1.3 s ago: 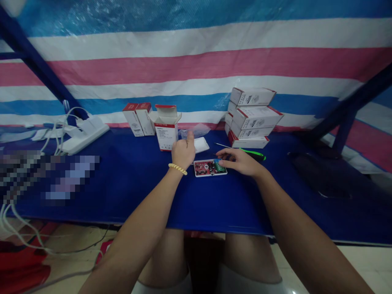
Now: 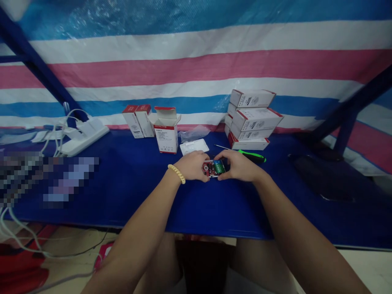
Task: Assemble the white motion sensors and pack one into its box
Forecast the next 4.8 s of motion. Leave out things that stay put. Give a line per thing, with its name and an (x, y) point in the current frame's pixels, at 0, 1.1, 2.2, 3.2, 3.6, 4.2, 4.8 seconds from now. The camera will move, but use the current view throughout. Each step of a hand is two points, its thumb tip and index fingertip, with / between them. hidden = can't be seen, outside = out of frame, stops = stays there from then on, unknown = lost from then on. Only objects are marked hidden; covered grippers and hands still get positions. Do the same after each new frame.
green and black screwdriver: (249, 154) (253, 145) (213, 128) (217, 131) (220, 131) (210, 136) (219, 132)
left hand: (209, 180)/(210, 163) (214, 183)/(211, 161) (207, 159)/(209, 162) (209, 161)/(207, 165) (209, 166)/(207, 165) (208, 182)/(202, 169) (208, 182)/(208, 166)
right hand: (218, 179)/(215, 161) (248, 147)/(255, 147) (207, 138)/(220, 108) (211, 141)/(213, 124) (209, 141)/(214, 134) (209, 146)/(205, 140) (222, 132)/(210, 138)

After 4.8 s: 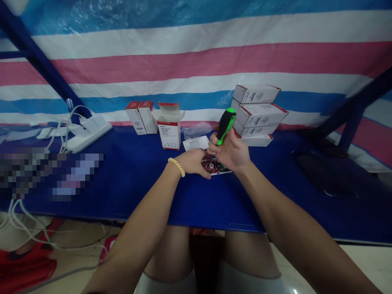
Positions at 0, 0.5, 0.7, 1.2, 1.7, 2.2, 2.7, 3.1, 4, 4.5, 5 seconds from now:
left hand: (211, 177)/(211, 162) (215, 168)/(210, 163) (213, 160)/(211, 163) (211, 160)/(208, 162) (214, 157)/(211, 158) (213, 156)/(209, 155) (216, 156)/(214, 154) (213, 155)/(211, 154) (213, 154)/(215, 155) (216, 157)/(209, 154) (218, 157)/(214, 155)
right hand: (226, 127)/(214, 133) (225, 123)/(216, 140) (223, 125)/(214, 141) (210, 138)/(211, 132) (215, 139)/(212, 132) (209, 143)/(213, 132) (216, 140)/(208, 137) (214, 139)/(206, 134) (216, 139)/(209, 134) (212, 142)/(214, 131) (210, 143)/(214, 135)

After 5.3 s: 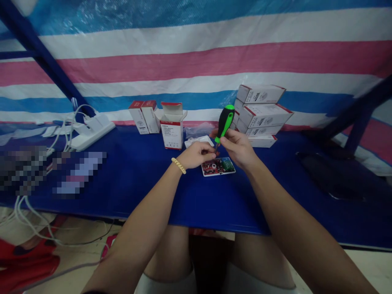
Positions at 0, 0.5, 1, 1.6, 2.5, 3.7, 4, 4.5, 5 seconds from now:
green and black screwdriver: (225, 124) (213, 126) (222, 120) (242, 110) (225, 133) (223, 142) (228, 137) (232, 143) (231, 142)
left hand: (217, 156)/(215, 158) (220, 160)/(208, 157) (217, 151)/(214, 152) (219, 161)/(218, 161) (215, 139)/(212, 150) (211, 149)/(213, 150) (208, 149)/(212, 151) (206, 151)/(212, 153) (204, 151)/(211, 152)
right hand: (218, 138)/(212, 134) (212, 143)/(215, 136) (221, 133)/(224, 129) (236, 122)/(238, 121) (212, 145)/(214, 143) (222, 148)/(224, 152) (225, 144)/(228, 148) (236, 151)/(239, 148) (226, 138)/(226, 136)

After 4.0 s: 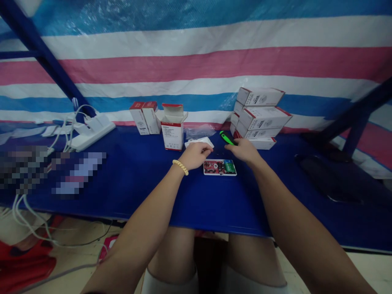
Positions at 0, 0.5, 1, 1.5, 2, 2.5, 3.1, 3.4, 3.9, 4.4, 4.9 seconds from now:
red circuit board with blue-green battery: (219, 167) (219, 167) (219, 167) (217, 165) (218, 165) (218, 167) (216, 169) (216, 169) (216, 167) (220, 164) (224, 160)
left hand: (208, 151)/(213, 152) (207, 152)/(212, 155) (204, 152)/(211, 154) (212, 169)/(215, 158) (213, 176)/(212, 161) (213, 178)/(209, 163) (211, 180)/(207, 165) (210, 181)/(207, 164) (211, 179)/(206, 163) (214, 175)/(211, 156) (218, 175)/(215, 156)
right hand: (225, 146)/(228, 149) (236, 153)/(239, 150) (227, 140)/(226, 137) (221, 176)/(218, 153) (222, 177)/(219, 159) (223, 178)/(221, 161) (222, 180)/(220, 163) (222, 181)/(221, 162) (221, 175)/(223, 157) (227, 166)/(227, 160) (228, 158)/(227, 148)

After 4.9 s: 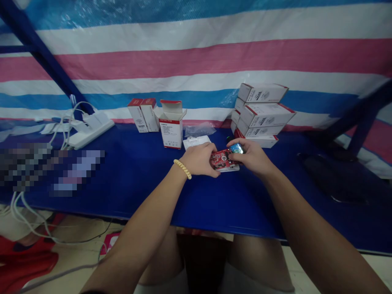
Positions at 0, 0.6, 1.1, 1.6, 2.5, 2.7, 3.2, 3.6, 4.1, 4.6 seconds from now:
red circuit board with blue-green battery: (224, 158) (230, 154) (230, 148) (226, 146) (221, 146) (224, 147) (232, 146) (240, 144) (238, 143) (230, 147)
white sensor housing tray: (224, 165) (216, 156) (220, 169) stops
left hand: (218, 174)/(215, 154) (214, 166)/(216, 146) (220, 171)/(215, 155) (212, 141)/(212, 142) (209, 135)/(210, 137) (211, 138)/(209, 137) (203, 130)/(202, 133) (181, 120)/(179, 125) (183, 122)/(182, 122) (211, 145)/(217, 135)
right hand: (228, 156)/(227, 147) (235, 150)/(233, 145) (235, 146)/(237, 137) (232, 144)/(234, 137) (227, 151)/(231, 144) (226, 149)/(230, 144) (237, 146)/(244, 142) (248, 143)/(254, 138) (243, 140)/(248, 139) (234, 145)/(238, 144)

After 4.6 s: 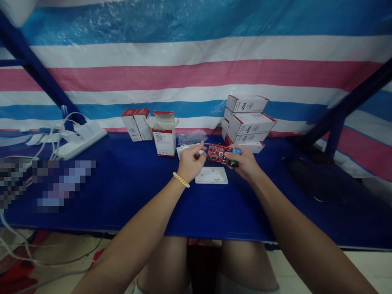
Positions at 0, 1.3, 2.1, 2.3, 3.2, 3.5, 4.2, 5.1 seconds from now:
red circuit board with blue-green battery: (220, 154) (216, 152) (216, 156) (217, 157) (216, 157) (217, 149) (217, 151) (222, 164)
left hand: (203, 153)/(207, 142) (208, 155)/(209, 151) (206, 155)/(205, 158) (206, 155)/(205, 159) (209, 156)/(207, 153) (211, 154)/(206, 149) (213, 159)/(207, 156) (200, 183)/(205, 160)
right hand: (223, 152)/(228, 151) (224, 156)/(229, 149) (227, 158)/(233, 148) (228, 159)/(235, 148) (226, 150)/(230, 147) (226, 146)/(229, 146) (221, 150)/(224, 149) (224, 157)/(228, 158)

